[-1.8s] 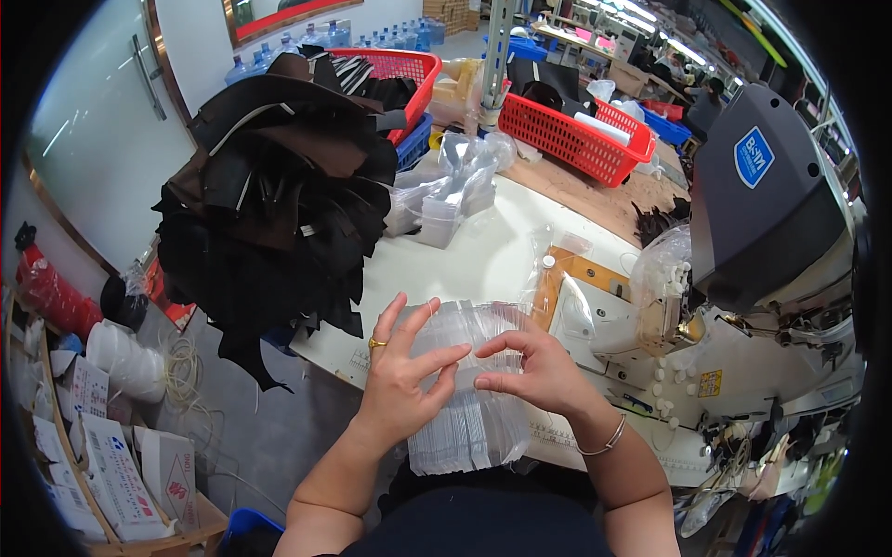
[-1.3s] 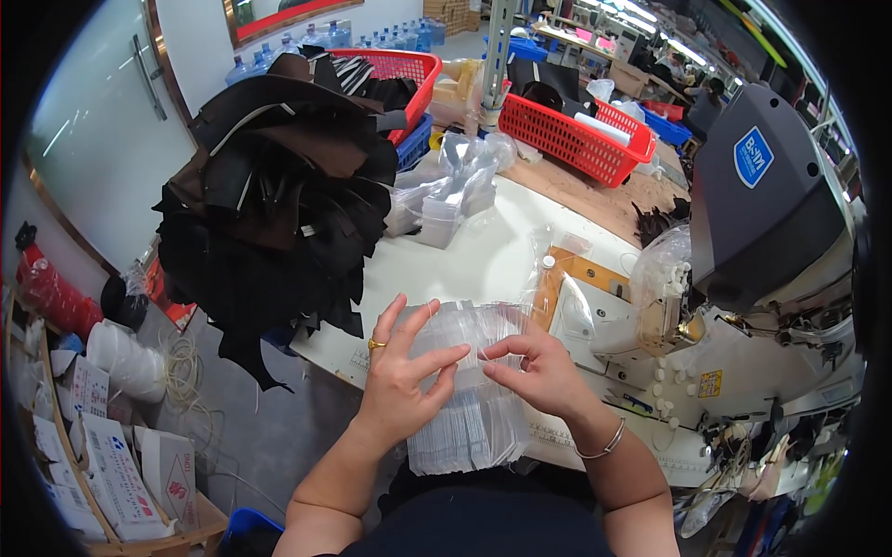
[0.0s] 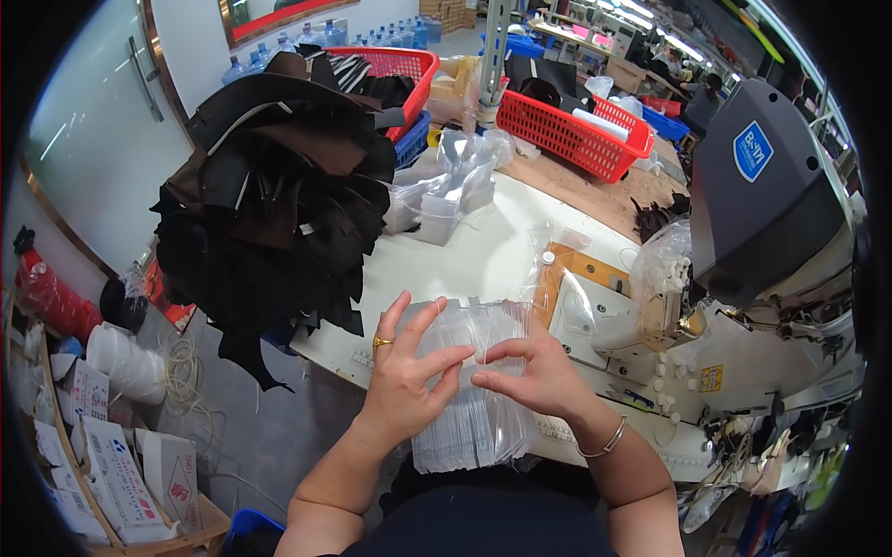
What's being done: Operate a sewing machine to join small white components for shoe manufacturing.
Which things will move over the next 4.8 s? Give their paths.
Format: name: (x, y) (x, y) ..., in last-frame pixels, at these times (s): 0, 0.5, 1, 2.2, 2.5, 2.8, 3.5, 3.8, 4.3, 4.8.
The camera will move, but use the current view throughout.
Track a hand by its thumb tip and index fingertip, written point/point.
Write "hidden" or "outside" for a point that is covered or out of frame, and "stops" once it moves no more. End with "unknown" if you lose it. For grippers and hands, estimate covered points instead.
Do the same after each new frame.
right hand: (481, 380)/(485, 360) (481, 378)/(485, 364) (482, 374)/(485, 366) (507, 362)/(499, 347) (483, 379)/(483, 370) (481, 381)/(482, 371) (480, 376)/(484, 373) (482, 374)/(484, 371) (487, 374)/(491, 376) (503, 370)/(506, 370)

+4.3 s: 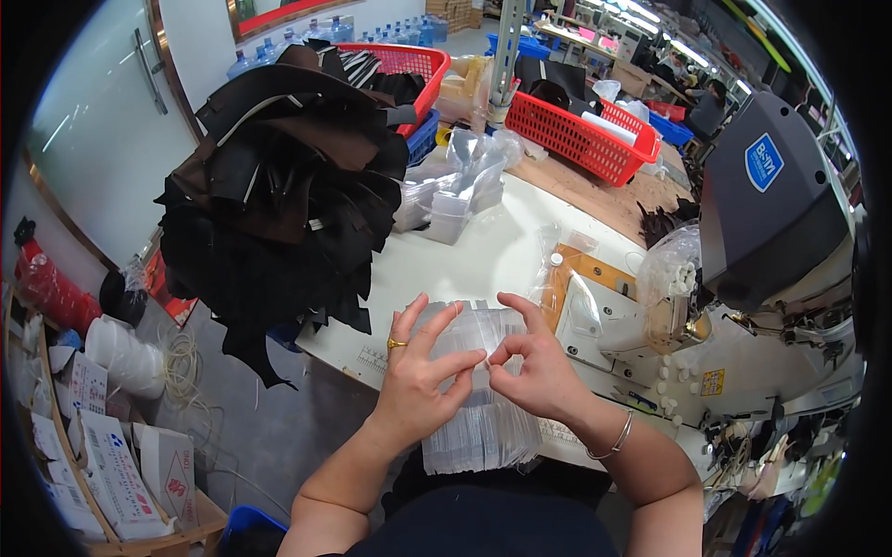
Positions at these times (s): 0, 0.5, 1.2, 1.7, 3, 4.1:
right hand: (496, 373)/(500, 375) (511, 370)/(514, 370) (515, 374)/(503, 370) (484, 386)/(498, 378) (509, 376)/(519, 379) (490, 394)/(488, 384)

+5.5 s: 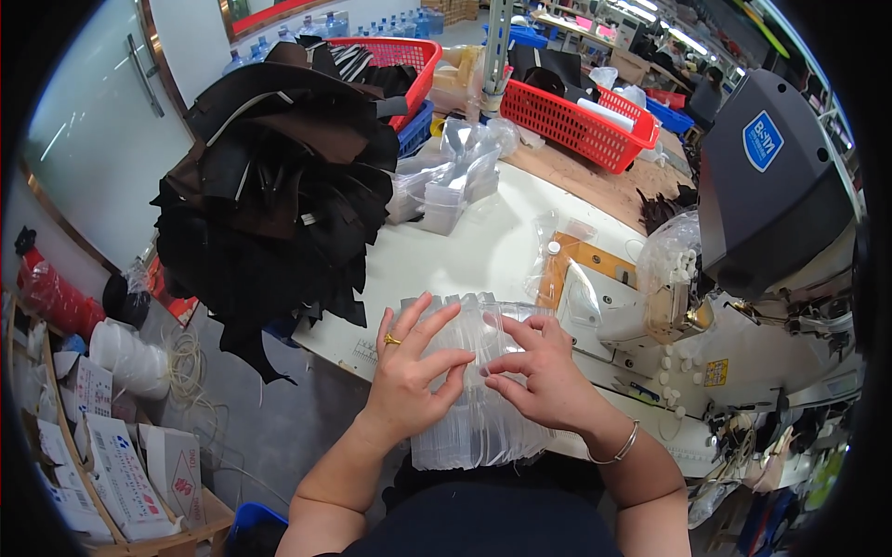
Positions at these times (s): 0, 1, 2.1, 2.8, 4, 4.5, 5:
right hand: (492, 387)/(489, 376) (489, 392)/(486, 378) (469, 394)/(478, 374) (477, 396)/(480, 379) (482, 393)/(481, 380) (480, 385)/(484, 379) (485, 383)/(494, 379)

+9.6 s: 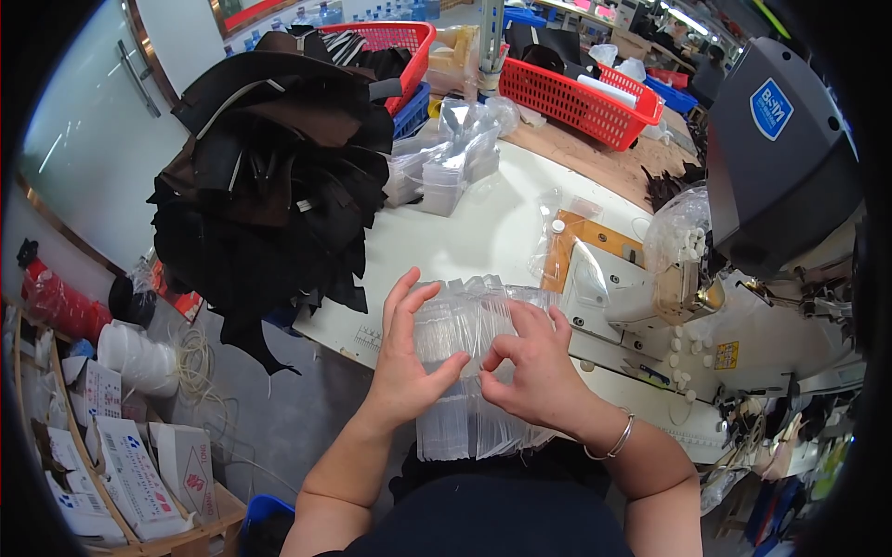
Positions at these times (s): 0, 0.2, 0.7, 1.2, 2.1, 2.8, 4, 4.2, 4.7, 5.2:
left hand: (461, 358)/(437, 287) (460, 358)/(435, 288) (459, 358)/(440, 283) (453, 360)/(437, 283) (466, 359)/(441, 283) (460, 362)/(442, 283) (451, 368)/(439, 281) (452, 360)/(397, 281) (453, 359)/(405, 288) (449, 368)/(403, 287)
right hand: (488, 378)/(497, 370) (485, 377)/(499, 368) (478, 384)/(481, 372) (487, 384)/(488, 371) (479, 391)/(491, 373) (486, 392)/(489, 373) (488, 393)/(489, 380) (484, 393)/(483, 386) (469, 399)/(481, 387) (469, 400)/(478, 386)

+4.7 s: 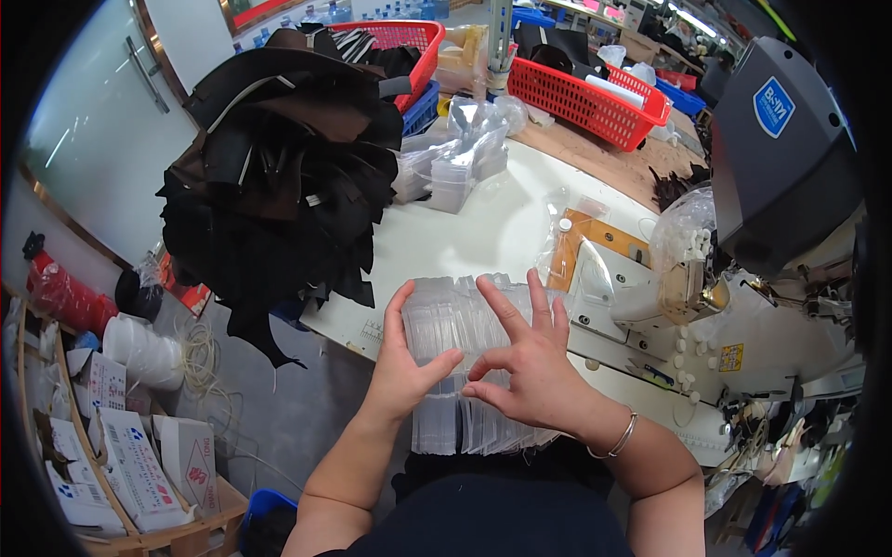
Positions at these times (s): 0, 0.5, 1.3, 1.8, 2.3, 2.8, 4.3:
right hand: (475, 394)/(488, 382) (475, 395)/(484, 381) (487, 387)/(478, 377) (475, 398)/(485, 372) (468, 383)/(482, 368) (466, 355)/(485, 361) (489, 374)/(479, 370)

